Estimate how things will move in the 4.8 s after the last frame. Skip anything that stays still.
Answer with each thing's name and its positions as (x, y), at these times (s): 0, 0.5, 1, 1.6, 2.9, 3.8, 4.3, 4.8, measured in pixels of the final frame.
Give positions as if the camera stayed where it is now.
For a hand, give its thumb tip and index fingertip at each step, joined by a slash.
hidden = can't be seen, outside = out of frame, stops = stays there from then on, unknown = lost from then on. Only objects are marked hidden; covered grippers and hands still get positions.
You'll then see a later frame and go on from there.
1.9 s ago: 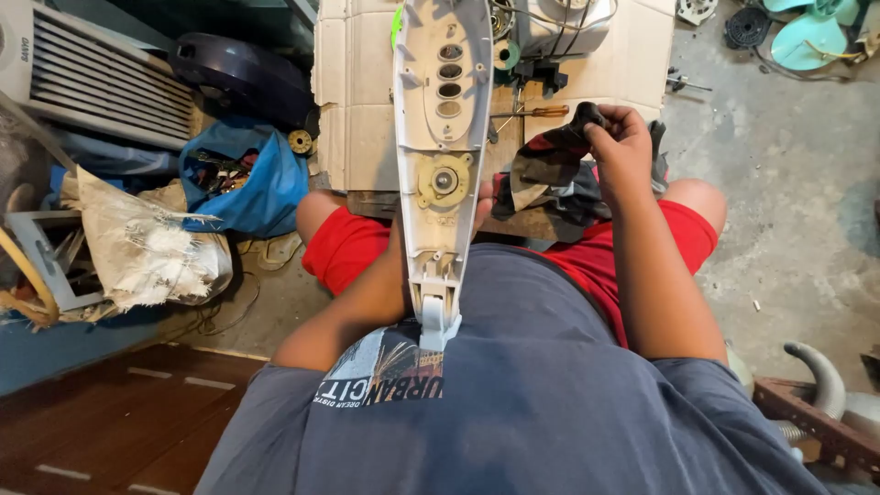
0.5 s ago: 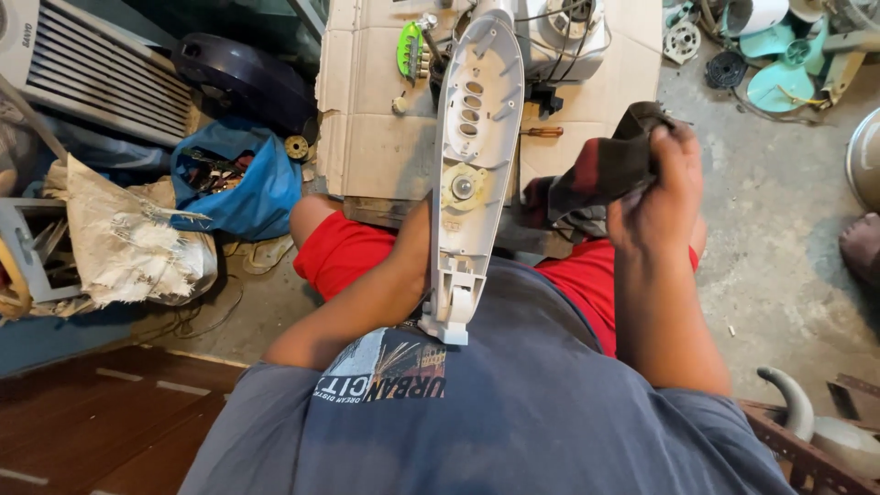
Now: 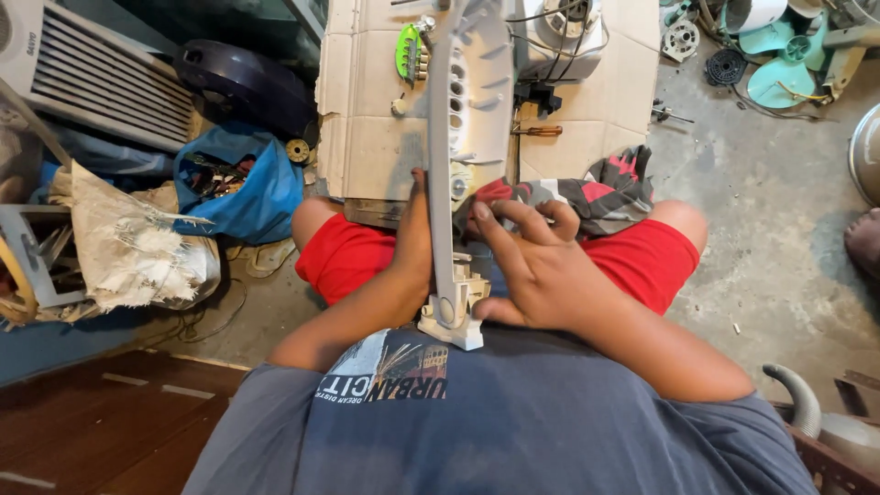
white plastic fan stand housing: (461, 144) (450, 134) (415, 140) (341, 176) (367, 154) (365, 147) (367, 158) (350, 158)
grey, red and black patterned rag: (577, 199) (598, 194) (594, 189) (605, 188) (603, 181) (609, 183) (602, 184) (603, 186)
left hand: (420, 166)/(456, 171) (402, 181)/(435, 153) (412, 198)/(443, 160) (361, 202)/(382, 164) (351, 192)/(377, 171) (363, 180)/(398, 164) (367, 175)/(405, 162) (373, 140)/(433, 128)
right hand: (476, 321)/(481, 207) (468, 332)/(496, 208) (449, 311)/(478, 203) (463, 261)/(464, 232) (464, 318)/(476, 193) (477, 311)/(484, 197) (463, 304)/(486, 190) (480, 317)/(474, 197)

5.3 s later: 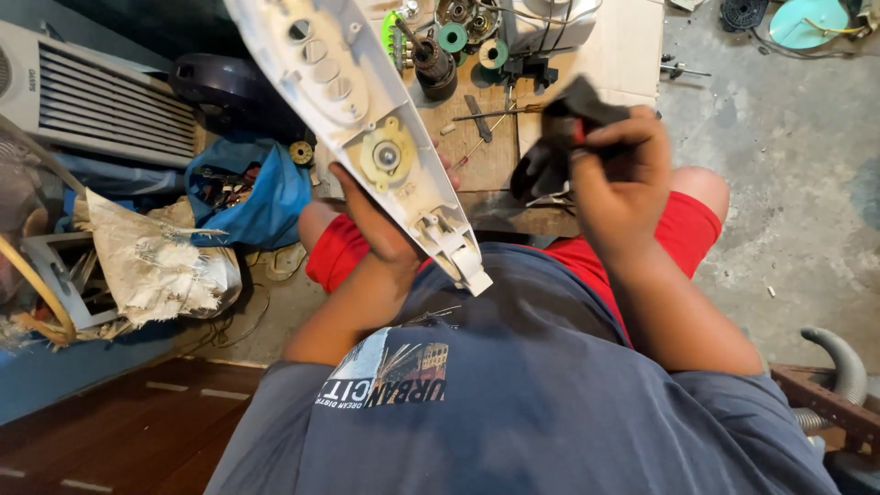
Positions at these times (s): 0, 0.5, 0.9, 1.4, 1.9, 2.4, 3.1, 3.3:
white plastic fan stand housing: (364, 121) (392, 112) (380, 116) (407, 119) (413, 113) (391, 117) (383, 124) (384, 121)
grey, red and black patterned rag: (561, 138) (516, 181) (539, 157) (583, 165) (594, 169) (600, 169) (596, 177) (597, 177)
left hand: (347, 141)/(425, 123) (356, 132)/(434, 128) (356, 132)/(429, 129) (377, 138)/(448, 138) (375, 133)/(453, 143) (360, 157)/(445, 158) (383, 193)/(426, 154) (403, 201)/(424, 157)
right hand: (580, 146)/(600, 149) (543, 155)/(537, 150) (586, 115)/(587, 101) (497, 174)/(496, 146) (445, 270)/(449, 149) (450, 293)/(452, 154) (446, 292)/(461, 160) (465, 313)/(454, 162)

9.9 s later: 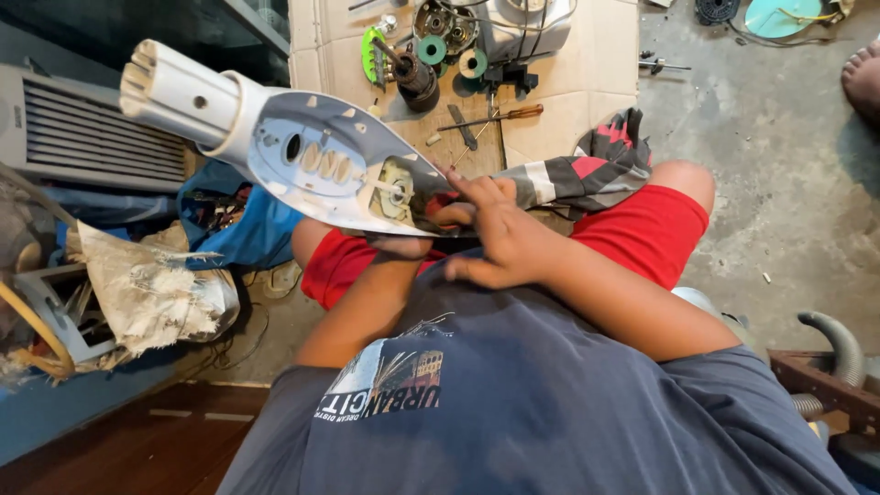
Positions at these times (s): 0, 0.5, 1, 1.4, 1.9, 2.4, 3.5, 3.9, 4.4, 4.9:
white plastic fan stand housing: hidden (344, 99) (405, 145) (373, 126) (343, 223) (396, 232) (416, 227) (429, 225) (406, 229) (384, 211)
grey, red and black patterned rag: (577, 175) (546, 150) (537, 139) (534, 149) (537, 158) (552, 174) (571, 166) (571, 171) (603, 158) (583, 161)
right hand: (448, 270)/(450, 175) (590, 114)/(606, 102) (592, 113)/(608, 118) (574, 129)/(590, 136) (570, 148)/(591, 146) (435, 257)/(427, 220) (445, 259)/(452, 226) (446, 238)/(443, 231) (488, 207)/(488, 194) (502, 187)/(517, 175)

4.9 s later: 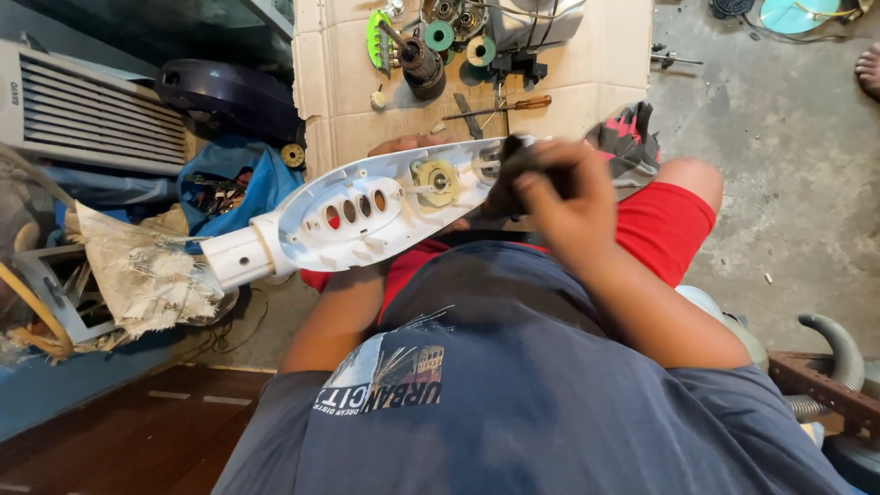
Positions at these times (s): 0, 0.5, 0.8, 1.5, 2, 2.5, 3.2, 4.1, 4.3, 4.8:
white plastic fan stand housing: (392, 201) (400, 211) (403, 217) (393, 232) (416, 228) (417, 232) (398, 235) (426, 242) (424, 242) (330, 199)
grey, red and black patterned rag: (598, 154) (594, 163) (591, 163) (587, 161) (591, 153) (587, 161) (586, 159) (590, 146) (590, 153) (558, 135)
left hand: (471, 200)/(412, 135) (483, 194)/(434, 124) (469, 213)/(424, 143) (453, 221)/(417, 166) (457, 203)/(442, 174) (455, 206)/(449, 171) (428, 191)/(429, 160) (442, 225)/(453, 202) (443, 228)/(454, 208) (386, 247)/(364, 202)
right hand: (513, 179)/(529, 167) (456, 240)/(456, 172) (487, 221)/(481, 186) (463, 214)/(468, 164) (504, 185)/(512, 173) (462, 228)/(464, 204) (468, 208)/(454, 188) (492, 162)/(485, 136) (490, 183)/(485, 164) (596, 119)/(588, 102)

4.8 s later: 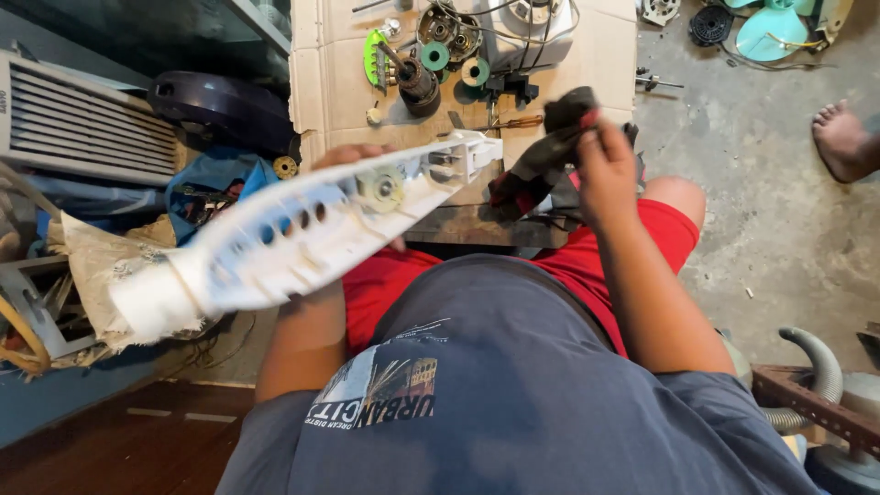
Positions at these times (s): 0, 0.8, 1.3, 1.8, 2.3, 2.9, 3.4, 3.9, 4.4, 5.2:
white plastic fan stand housing: (330, 213) (366, 172) (402, 196) (424, 210) (424, 218) (420, 218) (436, 217) (440, 212) (434, 210) (429, 203)
grey, red and black patterned rag: (550, 154) (580, 147) (566, 182) (568, 158) (582, 182) (583, 180) (594, 175) (547, 192) (567, 174) (507, 202)
left hand: (384, 261)/(364, 216) (330, 175)/(358, 159) (362, 178)/(403, 192) (388, 184)/(431, 203) (404, 183)/(445, 207) (486, 244)/(468, 188) (493, 233)/(487, 193) (464, 243)/(479, 182) (468, 235)/(478, 183) (478, 201)/(463, 172)
right hand: (586, 139)/(579, 123) (602, 138)/(609, 141) (504, 241)/(505, 220) (566, 178)/(569, 181) (473, 236)/(476, 241) (454, 223)/(468, 230) (497, 240)/(497, 242) (559, 198)/(557, 207) (497, 232)/(493, 240) (487, 222)/(491, 229)

